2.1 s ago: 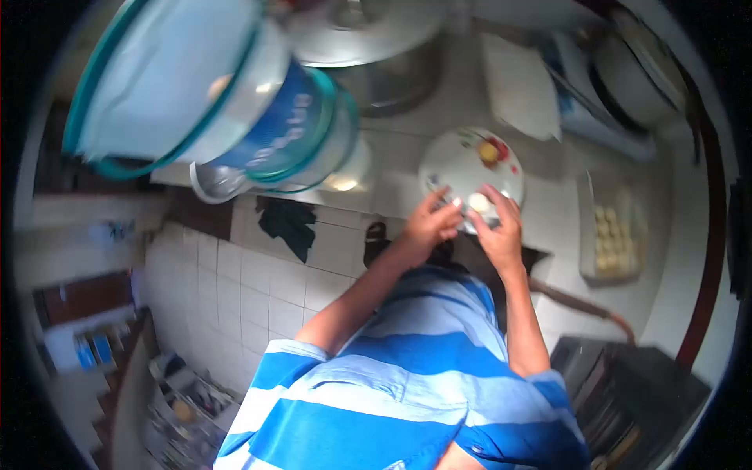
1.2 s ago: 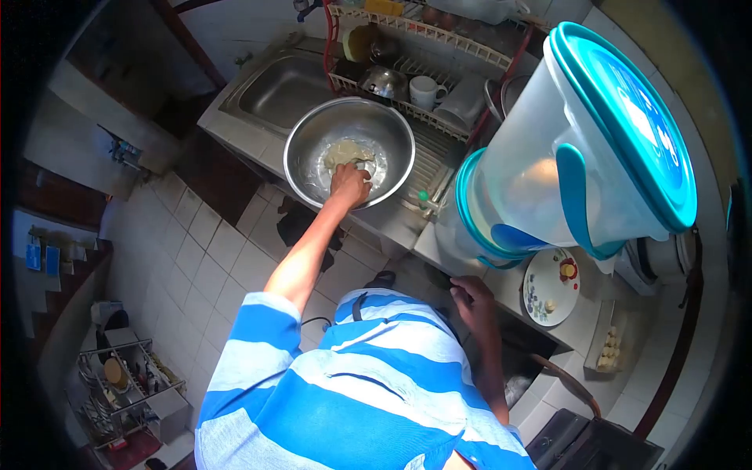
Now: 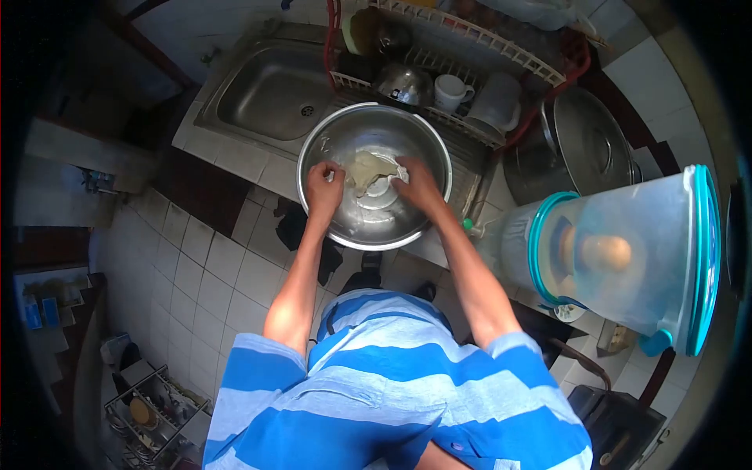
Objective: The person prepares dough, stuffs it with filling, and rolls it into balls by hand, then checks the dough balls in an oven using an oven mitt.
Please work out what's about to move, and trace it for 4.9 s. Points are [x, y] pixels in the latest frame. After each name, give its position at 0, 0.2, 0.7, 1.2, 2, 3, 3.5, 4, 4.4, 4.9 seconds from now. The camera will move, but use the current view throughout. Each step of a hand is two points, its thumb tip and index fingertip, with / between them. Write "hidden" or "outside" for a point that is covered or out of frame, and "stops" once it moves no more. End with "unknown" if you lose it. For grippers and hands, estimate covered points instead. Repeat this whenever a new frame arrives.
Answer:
large lump of dough: [368, 169] [361, 168] [363, 166] [368, 159] [380, 170] [448, 233] [448, 233] hidden hidden hidden
small torn scrap of dough: hidden hidden hidden hidden hidden [542, 346] [572, 325] [583, 307] [586, 306] [571, 292]
left hand: [340, 170]/[338, 170] [343, 174]/[343, 173] [364, 186]/[357, 162] [367, 184]/[361, 155] [369, 175]/[371, 160] [550, 345]/[551, 343] [580, 330]/[576, 325] [590, 308]/[588, 308] [595, 316]/[594, 311] [581, 301]/[579, 296]
right hand: [393, 181]/[396, 158] [377, 181]/[373, 150] [377, 167]/[377, 163] [367, 166]/[374, 158] [400, 183]/[398, 174] [547, 360]/[559, 349] [583, 340]/[587, 333] [595, 319]/[593, 315] [599, 315]/[593, 313] [610, 315]/[605, 310]

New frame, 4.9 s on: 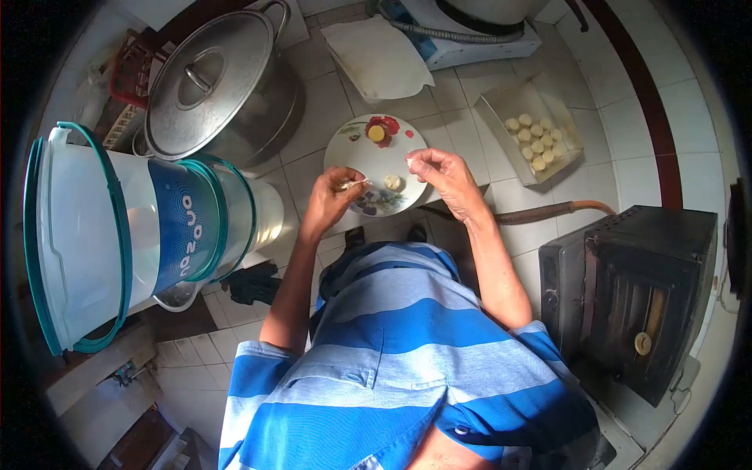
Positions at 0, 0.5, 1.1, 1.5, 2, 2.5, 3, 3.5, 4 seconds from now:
small round dough ball: [392, 182] [392, 182] [390, 177] [395, 187] [371, 192] [374, 198] [371, 194] [370, 200] [376, 199]
small torn scrap of dough: [351, 184] [351, 174] [343, 170] stops
left hand: [362, 186]/[360, 181] [355, 173]/[354, 141] [384, 182]/[385, 171] [386, 188]/[389, 176] [362, 194]/[366, 180] [363, 202]/[370, 186] [362, 198]/[369, 186] [372, 211]/[370, 187] [360, 202]/[370, 189]
right hand: [412, 165]/[406, 164] [402, 188]/[403, 172] [396, 186]/[398, 157] [406, 194]/[407, 163] [383, 207]/[389, 177] [394, 218]/[383, 195] [388, 219]/[375, 196] [382, 211]/[387, 188] [388, 215]/[390, 193]

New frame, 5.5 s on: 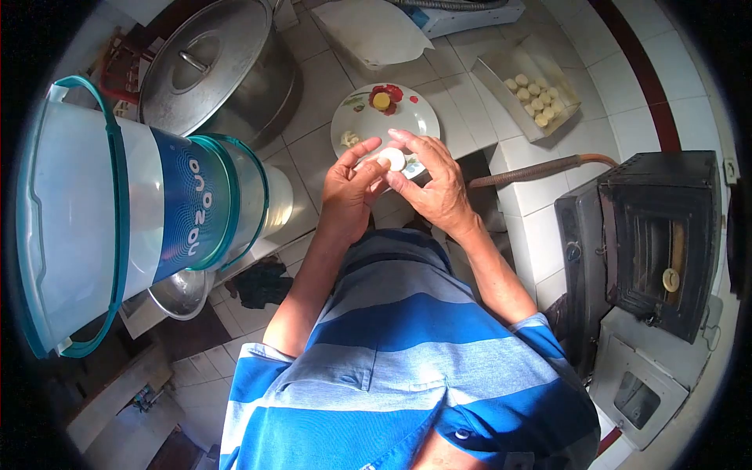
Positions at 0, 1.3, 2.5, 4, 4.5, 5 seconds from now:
small round dough ball: [392, 160] [404, 170] [399, 164] [399, 181] [399, 178] [404, 169]
left hand: [379, 158]/[378, 140] [386, 167]/[397, 156] [384, 166]/[393, 149] [396, 175]/[396, 152] [392, 166]/[397, 152] [385, 162]/[400, 153]
right hand: [391, 174]/[393, 133] [409, 167]/[406, 136] [405, 179]/[406, 166] [400, 199]/[393, 143] [402, 198]/[398, 136] [421, 184]/[420, 166]

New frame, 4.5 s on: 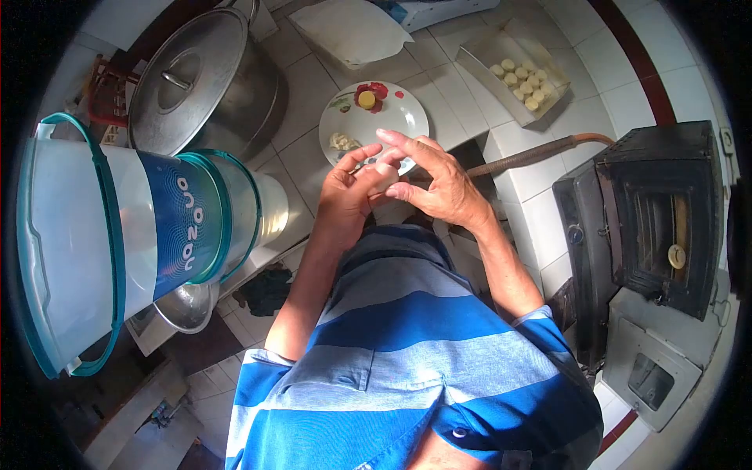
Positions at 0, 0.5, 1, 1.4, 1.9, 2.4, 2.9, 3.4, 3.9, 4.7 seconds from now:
small round dough ball: [385, 175] [390, 166] [390, 161] [387, 158] [389, 165] [390, 162] [388, 159] [384, 158] [383, 153] [373, 155]
left hand: [378, 164]/[383, 150] [370, 160]/[386, 150] [375, 164]/[386, 147] [371, 158]/[382, 143] [373, 163]/[388, 152] [375, 166]/[383, 149] [371, 164]/[373, 149] [368, 160]/[376, 142] [372, 159]/[380, 138] [353, 161]/[362, 142]
right hand: [391, 196]/[380, 133] [409, 180]/[405, 161] [404, 166]/[401, 154] [401, 162]/[398, 153] [405, 169]/[398, 163] [401, 167]/[402, 157] [403, 164]/[408, 154] [395, 157]/[398, 151] [394, 155]/[397, 151] [409, 128]/[415, 119]

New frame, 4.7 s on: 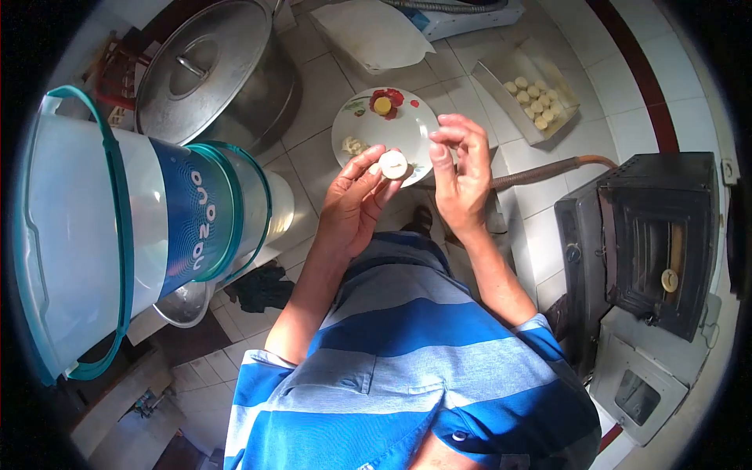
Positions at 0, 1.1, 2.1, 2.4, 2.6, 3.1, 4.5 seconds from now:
small round dough ball: [392, 164] [373, 172] [408, 165] [496, 115] [539, 94] [533, 76] hidden
left hand: [373, 169]/[382, 150] [368, 176]/[364, 156] [401, 168]/[399, 146] [422, 142]/[426, 139] [409, 145]/[411, 140] [404, 151]/[404, 148] [521, 264]/[518, 260]
right hand: [435, 144]/[441, 135] [388, 176]/[378, 149] [420, 181]/[417, 147] [498, 122]/[498, 105] [536, 96]/[540, 88] [529, 76]/[533, 71] [529, 314]/[529, 310]

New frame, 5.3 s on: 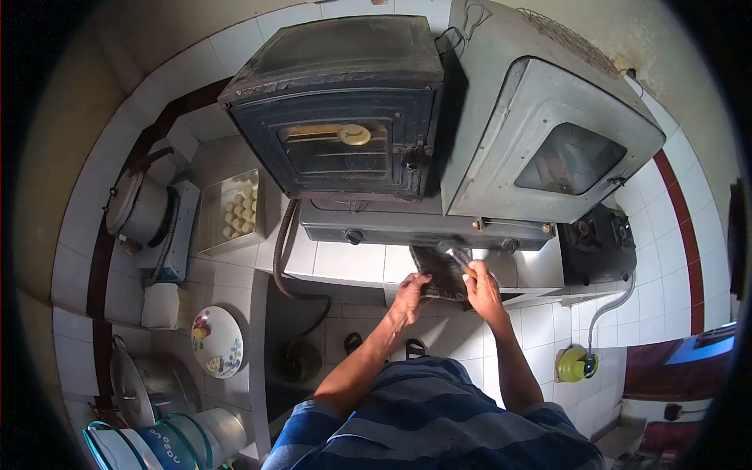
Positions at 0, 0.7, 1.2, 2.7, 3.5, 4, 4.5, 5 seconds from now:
dark striped oven mitt: [442, 271] [315, 286] hidden [339, 241] [319, 182] [311, 157] [292, 202] [262, 231]
small wooden-handled spatula: [463, 264] [435, 175] [441, 151] [378, 121] [371, 156] [398, 161] [466, 182] [453, 219]
black oven door with window: [337, 147] [337, 147] [329, 146] [155, 168] stops
baking tray of browned pastries: hidden hidden hidden [319, 113] [306, 129] [326, 130] [312, 152] [302, 175]
left hand: [428, 274]/[429, 274] [286, 281]/[308, 276] unknown
right hand: [468, 278]/[471, 265] [412, 197]/[422, 186] [412, 154]/[417, 165] [405, 147]/[395, 126] [409, 178]/[399, 157] [433, 188]/[424, 161] [504, 216]/[500, 195] [485, 242]/[480, 218]

